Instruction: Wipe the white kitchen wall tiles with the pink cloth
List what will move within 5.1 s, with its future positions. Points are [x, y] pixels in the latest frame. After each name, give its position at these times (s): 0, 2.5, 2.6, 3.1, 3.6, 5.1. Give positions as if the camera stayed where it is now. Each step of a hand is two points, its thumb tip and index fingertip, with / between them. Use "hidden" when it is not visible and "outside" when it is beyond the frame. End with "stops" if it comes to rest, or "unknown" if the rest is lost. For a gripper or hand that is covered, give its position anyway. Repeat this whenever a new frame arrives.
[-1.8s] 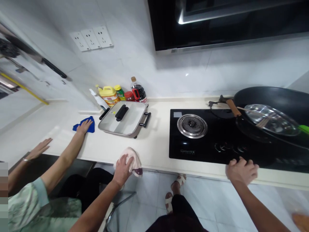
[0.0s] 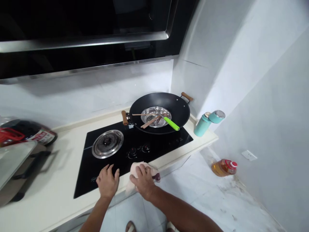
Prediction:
pink cloth with purple stripe: [141, 174] hidden [185, 146] [185, 138] [159, 148] [190, 153]

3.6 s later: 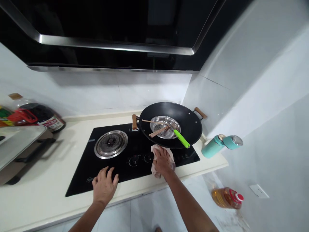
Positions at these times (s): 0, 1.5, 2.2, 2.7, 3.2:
pink cloth with purple stripe: [163, 160] [195, 174] [174, 180] [152, 189] [161, 179]
right hand: [156, 160]/[155, 149] [194, 176]/[196, 169] [171, 181]/[172, 171] [152, 191]/[149, 180] [151, 183]/[154, 173]

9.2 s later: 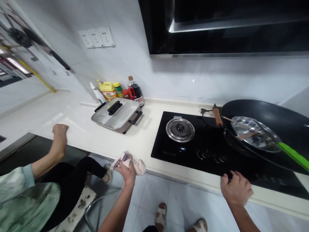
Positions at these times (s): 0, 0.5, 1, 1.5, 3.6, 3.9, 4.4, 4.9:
pink cloth with purple stripe: hidden [148, 141] [196, 159] [227, 208] hidden hidden hidden hidden
right hand: [225, 175]/[230, 172] [225, 174]/[230, 171] [225, 171]/[226, 167] [259, 223]/[235, 204] unknown

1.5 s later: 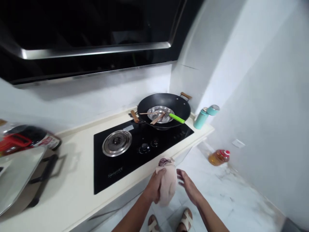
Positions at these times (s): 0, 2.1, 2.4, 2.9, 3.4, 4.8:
pink cloth with purple stripe: [167, 180] outside outside outside outside outside
left hand: [165, 169]/[170, 169] outside outside/[308, 153] outside outside outside
right hand: [182, 171]/[174, 170] outside outside outside outside outside

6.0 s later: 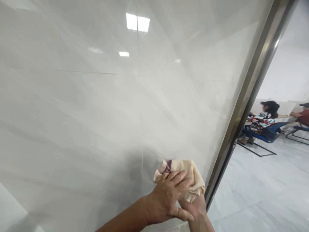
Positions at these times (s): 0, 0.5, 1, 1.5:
pink cloth with purple stripe: [181, 177] [185, 107] [182, 89] [197, 99]
left hand: [195, 216]/[195, 181] [148, 110]/[147, 99] [141, 110]/[143, 98] [141, 110]/[144, 97]
right hand: [194, 175]/[176, 167] [176, 109]/[178, 98] [169, 96]/[171, 82] [180, 101]/[185, 89]

